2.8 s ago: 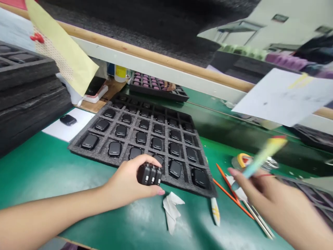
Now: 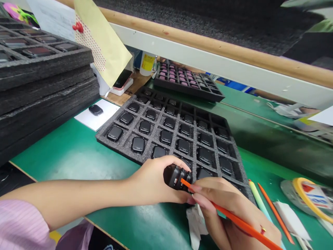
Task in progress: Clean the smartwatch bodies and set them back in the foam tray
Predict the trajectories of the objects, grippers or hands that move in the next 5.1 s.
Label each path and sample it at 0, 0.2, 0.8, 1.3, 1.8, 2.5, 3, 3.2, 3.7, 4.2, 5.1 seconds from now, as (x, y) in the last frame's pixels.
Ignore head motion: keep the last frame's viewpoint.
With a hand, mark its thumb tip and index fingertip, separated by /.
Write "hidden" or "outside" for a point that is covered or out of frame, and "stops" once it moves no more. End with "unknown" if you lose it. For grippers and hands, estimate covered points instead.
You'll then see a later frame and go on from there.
stack of black smartwatch bodies: (177, 178) (177, 178) (178, 179) (177, 178) (177, 178) (177, 178) (179, 180) (182, 183) (201, 202) (197, 206) (198, 206)
orange plastic stick: (232, 217) (231, 217) (261, 205) (229, 216) (225, 220) (233, 229) (312, 227) (327, 244) stops
left hand: (194, 206)/(188, 175) (193, 205)/(188, 175) (197, 207)/(187, 174) (193, 205)/(188, 175) (191, 206)/(188, 176) (193, 207)/(188, 176) (200, 212)/(187, 172) (208, 221)/(188, 173) (226, 200)/(211, 201) (197, 169)/(196, 195) (197, 167)/(193, 191)
right hand: (196, 193)/(195, 198) (194, 194)/(192, 198) (210, 184)/(206, 189) (188, 193)/(186, 195) (187, 196)/(183, 199) (188, 196)/(184, 200) (279, 202)/(276, 193) (272, 207)/(258, 185) (177, 196)/(197, 148) (174, 200)/(209, 152) (173, 200)/(220, 147)

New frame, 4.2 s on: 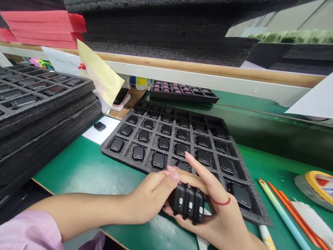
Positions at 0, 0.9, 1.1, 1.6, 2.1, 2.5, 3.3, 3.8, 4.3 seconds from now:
stack of black smartwatch bodies: (188, 202) (189, 202) (185, 198) (183, 205) (187, 199) (192, 202) (178, 194) (178, 195) (175, 198)
left hand: (182, 168)/(192, 195) (183, 167)/(189, 192) (210, 202)/(202, 201) (204, 223)/(206, 197) (201, 225)/(203, 172) outside/(198, 171) (178, 170)/(199, 193) (177, 165)/(200, 193) (184, 179)/(188, 194)
right hand: (172, 201)/(189, 153) (170, 201)/(196, 148) (169, 200)/(190, 153) (231, 182)/(194, 149) (170, 207)/(189, 149) (174, 202)/(198, 153) (232, 177)/(240, 191) (237, 202)/(224, 195) unknown

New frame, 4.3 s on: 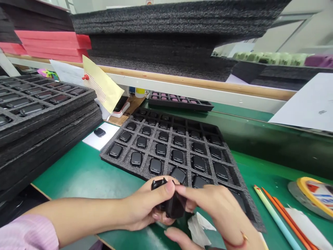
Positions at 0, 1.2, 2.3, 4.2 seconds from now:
black smartwatch body: (176, 203) (192, 170) stops
left hand: (177, 182)/(182, 197) (174, 168)/(184, 194) (172, 166)/(178, 196) (173, 171)/(179, 200)

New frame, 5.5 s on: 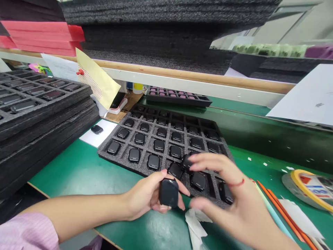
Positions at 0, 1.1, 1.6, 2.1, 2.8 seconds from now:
left hand: (171, 164)/(184, 198) (171, 164)/(188, 192) (173, 165)/(186, 191) (173, 166)/(182, 192) (174, 166)/(179, 189)
right hand: (185, 189)/(190, 169) (227, 166)/(230, 175) unknown

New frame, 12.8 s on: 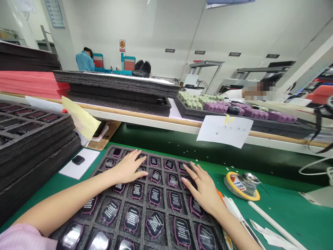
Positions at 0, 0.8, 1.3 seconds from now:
left hand: (147, 173)/(146, 158) (152, 175)/(149, 158) (156, 181)/(152, 160)
right hand: (182, 178)/(182, 165) (173, 179)/(173, 165) (174, 192)/(173, 172)

